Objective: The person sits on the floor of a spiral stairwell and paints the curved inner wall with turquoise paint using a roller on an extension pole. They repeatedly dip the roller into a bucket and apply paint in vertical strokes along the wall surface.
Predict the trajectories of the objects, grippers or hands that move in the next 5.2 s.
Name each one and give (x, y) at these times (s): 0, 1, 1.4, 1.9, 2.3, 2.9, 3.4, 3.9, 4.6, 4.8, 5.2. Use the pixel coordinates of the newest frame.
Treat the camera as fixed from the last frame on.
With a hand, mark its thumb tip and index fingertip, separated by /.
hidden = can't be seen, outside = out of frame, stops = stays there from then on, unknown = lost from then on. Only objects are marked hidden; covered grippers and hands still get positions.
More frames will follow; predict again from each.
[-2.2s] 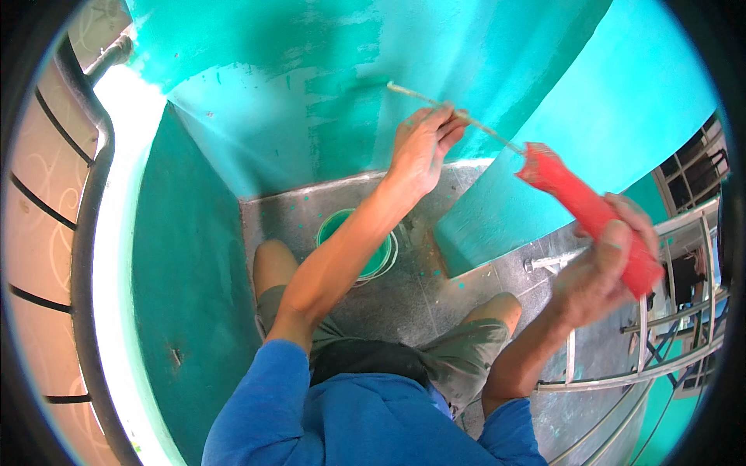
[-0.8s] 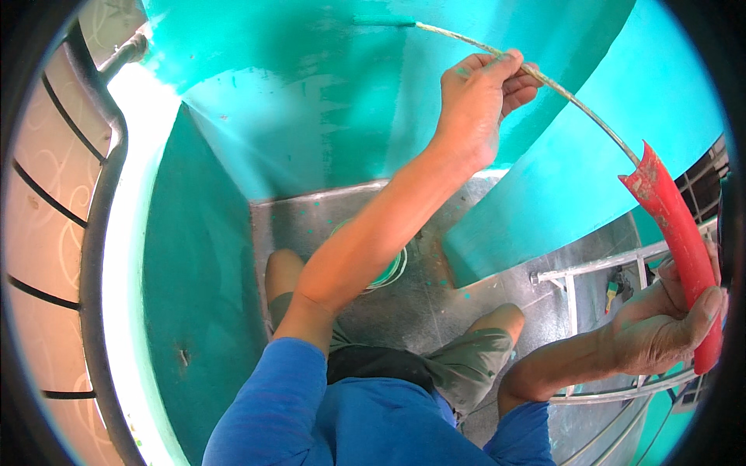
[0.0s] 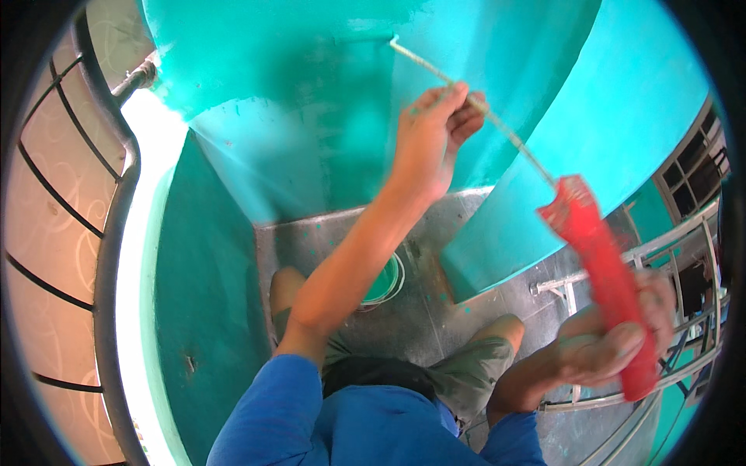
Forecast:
long paint roller with red handle: (513, 139) (405, 177) (398, 166) (394, 151) (391, 207) (379, 199) (367, 192) (367, 218) (333, 160) (350, 204) (373, 210)
left hand: (458, 86)/(464, 91) (324, 219)/(317, 212) (296, 241)/(291, 236) (294, 243)/(288, 237) (295, 243)/(290, 237) stops
right hand: (621, 337)/(649, 289) (427, 292)/(440, 274) (415, 284)/(430, 263) (408, 276)/(423, 255) (409, 311)/(420, 293) (395, 307)/(411, 287) (386, 307)/(400, 288) (390, 324)/(402, 306) (364, 289)/(377, 268) (380, 313)/(391, 293) (395, 323)/(407, 307)

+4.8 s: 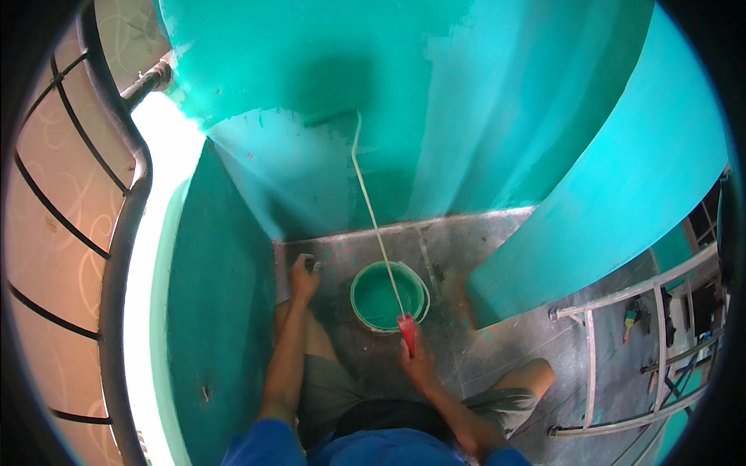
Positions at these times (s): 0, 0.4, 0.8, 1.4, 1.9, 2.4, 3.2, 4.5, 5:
long paint roller with red handle: (377, 228) (400, 235) (395, 147) (449, 222) (467, 170) (494, 84) outside (442, 280) (389, 290)
left hand: (318, 264)/(311, 257) (321, 265)/(313, 257) (318, 265)/(311, 258) (318, 267)/(311, 261) (317, 268)/(310, 261) (317, 266)/(310, 260) (316, 265)/(310, 260) (440, 264)/(445, 260) (378, 271)/(385, 270)
right hand: (403, 342)/(416, 323) (418, 352)/(431, 336) (406, 295)/(425, 272) (453, 346)/(463, 329) (473, 297)/(487, 280) (502, 231)/(514, 213) (545, 96)/(559, 90) (457, 383)/(470, 369) (422, 392)/(424, 356)

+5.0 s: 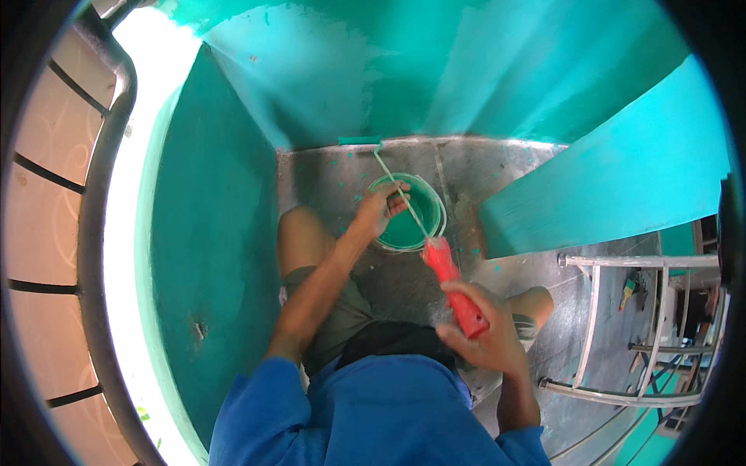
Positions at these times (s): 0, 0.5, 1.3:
long paint roller with red handle: (408, 205) (378, 179) (372, 177)
left hand: (393, 183)/(401, 183) (367, 159)/(374, 158) (367, 162)/(369, 163)
right hand: (441, 329)/(447, 286) (384, 247)/(387, 223) (372, 247)/(376, 221)

